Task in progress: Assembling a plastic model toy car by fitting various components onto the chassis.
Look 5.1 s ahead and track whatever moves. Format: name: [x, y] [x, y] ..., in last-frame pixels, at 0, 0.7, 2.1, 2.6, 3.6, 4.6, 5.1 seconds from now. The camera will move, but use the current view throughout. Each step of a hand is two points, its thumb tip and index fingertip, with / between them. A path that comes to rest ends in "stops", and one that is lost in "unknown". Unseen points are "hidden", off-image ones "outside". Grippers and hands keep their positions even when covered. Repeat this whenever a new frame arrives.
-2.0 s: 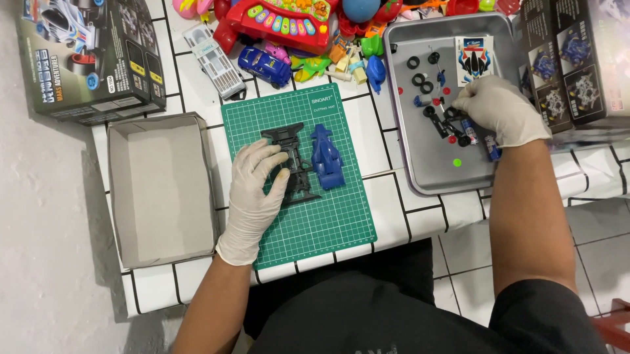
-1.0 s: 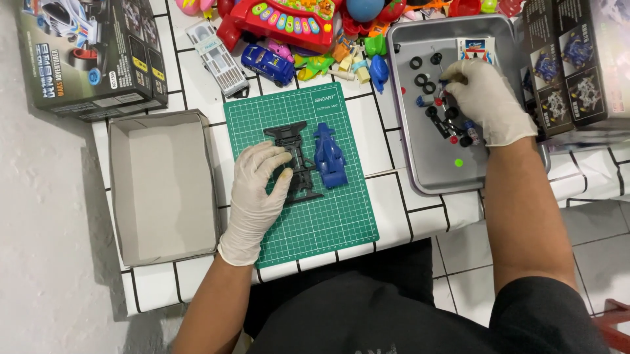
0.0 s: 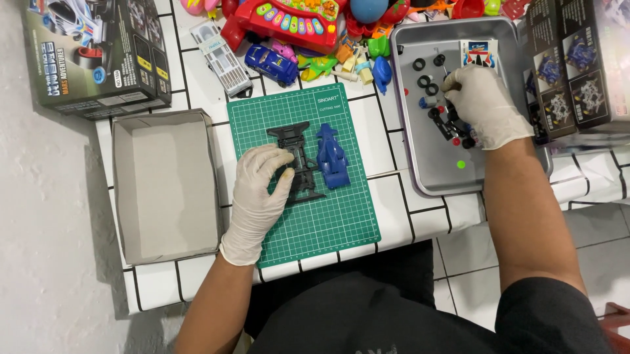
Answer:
small metal contact: hidden [454, 85] [318, 212] stops
right hand: [451, 94]/[445, 91] [458, 83]/[454, 78] [333, 209]/[329, 200] [323, 209]/[325, 201] [468, 142]/[469, 127] [483, 127]/[470, 123] [466, 129]/[468, 128]

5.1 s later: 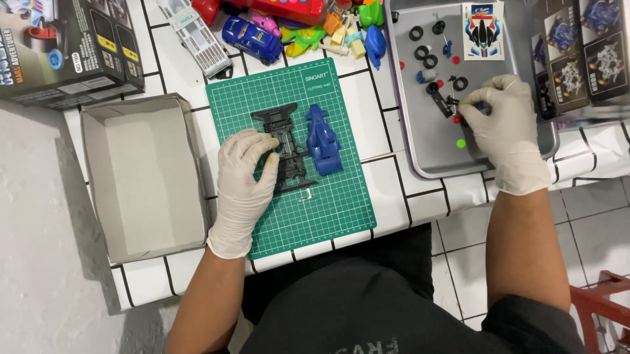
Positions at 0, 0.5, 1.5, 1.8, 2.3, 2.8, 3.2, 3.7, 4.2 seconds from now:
left hand: [275, 152]/[276, 143] [276, 153]/[276, 145] [288, 163]/[283, 147] [286, 167]/[286, 152] [288, 167]/[288, 151] [291, 169]/[289, 151] [291, 169]/[289, 150] [290, 169]/[287, 150] [275, 154]/[277, 143]
right hand: [463, 106]/[465, 105] [385, 161]/[386, 158] [324, 177]/[313, 161] [324, 171]/[315, 149] [328, 174]/[318, 159] [328, 174]/[319, 159] [328, 172]/[318, 159] [326, 176]/[315, 160] [467, 101]/[462, 94]

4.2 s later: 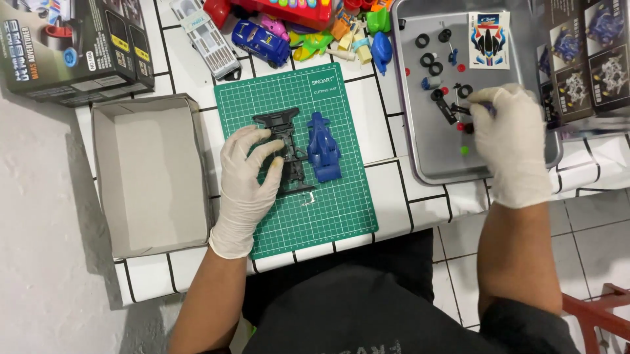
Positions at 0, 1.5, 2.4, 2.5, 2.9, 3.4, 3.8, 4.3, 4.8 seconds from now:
flat black plastic cover: [446, 111] [380, 94] [241, 94] stops
narrow black plastic bracket: [461, 109] [418, 93] [299, 83] [289, 83] [250, 79] [266, 103] stops
left hand: [279, 154]/[281, 143] [258, 148]/[248, 126] [260, 152]/[248, 130] [260, 152]/[249, 131] [261, 152]/[250, 131] [266, 151]/[251, 127] [258, 150]/[251, 131] [255, 147]/[253, 131] [257, 149]/[257, 135]
right hand: [470, 107]/[465, 100] [394, 97]/[391, 94] [254, 87]/[251, 84] [254, 87]/[248, 83] [261, 82]/[256, 74] [275, 85]/[269, 77] [420, 41]/[413, 51] [476, 55]/[453, 57] [458, 62]/[455, 59]

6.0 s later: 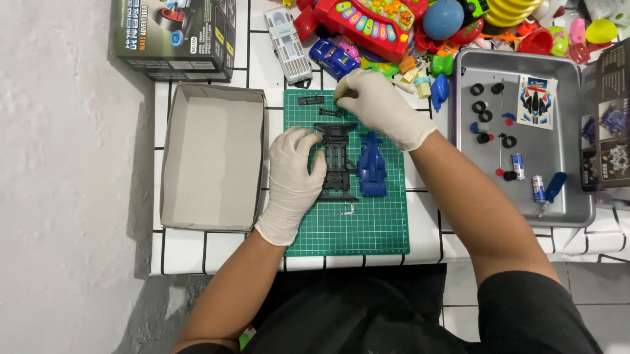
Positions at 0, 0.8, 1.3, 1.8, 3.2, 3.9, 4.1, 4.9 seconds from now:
black rubber tire: [478, 107] [478, 107] [478, 107] [474, 105] [366, 100] stops
black rubber tire: [485, 116] [485, 116] [485, 116] [476, 114] [371, 111] stops
black rubber tire: [477, 89] [477, 89] [477, 89] [477, 89] hidden [482, 85] [525, 102] [515, 135]
right hand: [340, 103]/[337, 97] [487, 97]/[474, 93] [512, 109]/[498, 98] [476, 108]/[477, 100] [452, 74]/[436, 69] [488, 90]/[480, 84] [521, 107]/[519, 93] [505, 148]/[513, 124]

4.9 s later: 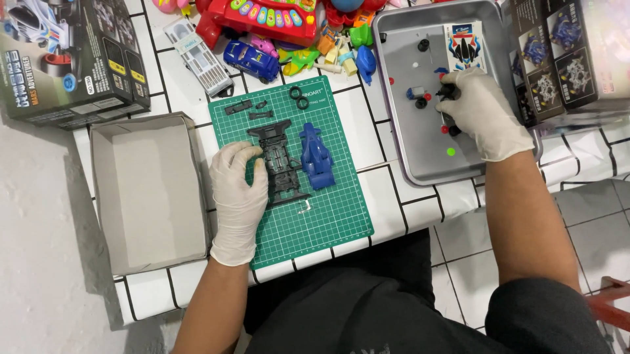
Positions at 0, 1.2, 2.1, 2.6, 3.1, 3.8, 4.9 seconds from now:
black rubber tire: [445, 90] hidden [294, 92] hidden hidden hidden [297, 92]
black rubber tire: [452, 94] [290, 100] [302, 104] stops
left hand: [257, 160]/[260, 151] [255, 162]/[256, 154] [286, 114]/[273, 91] [284, 111]/[279, 93] [287, 110]/[282, 101] [288, 110]/[282, 98] [264, 140]/[262, 135]
right hand: [440, 106]/[444, 79] [289, 111]/[272, 87] [308, 107]/[284, 84] [308, 107]/[288, 87] [304, 109]/[288, 86] [301, 110]/[285, 85] [447, 91]/[444, 91]

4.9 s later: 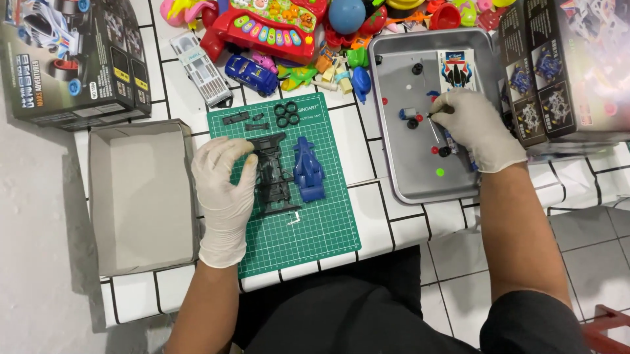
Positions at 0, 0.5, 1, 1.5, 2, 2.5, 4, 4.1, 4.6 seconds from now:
black wheel hub: [412, 123] [412, 123] [412, 123] [417, 127] [421, 131] [426, 135] [333, 115] [329, 117] [323, 117]
small black plastic cap: [379, 59] [379, 59] [379, 59] [379, 59] [379, 59] hidden [318, 102] stops
left hand: [253, 154]/[251, 149] [242, 160]/[237, 144] [245, 159]/[238, 146] [246, 160]/[244, 148] [335, 146]/[337, 140] [378, 57]/[381, 54] [311, 113]/[316, 100] stops
right hand: [436, 116]/[433, 116] [366, 110]/[366, 108] [276, 129]/[278, 125] [342, 94]/[336, 96] [408, 127]/[416, 123] [429, 139]/[422, 123] [338, 121]/[334, 115] [333, 122]/[329, 116] [325, 124]/[323, 115]

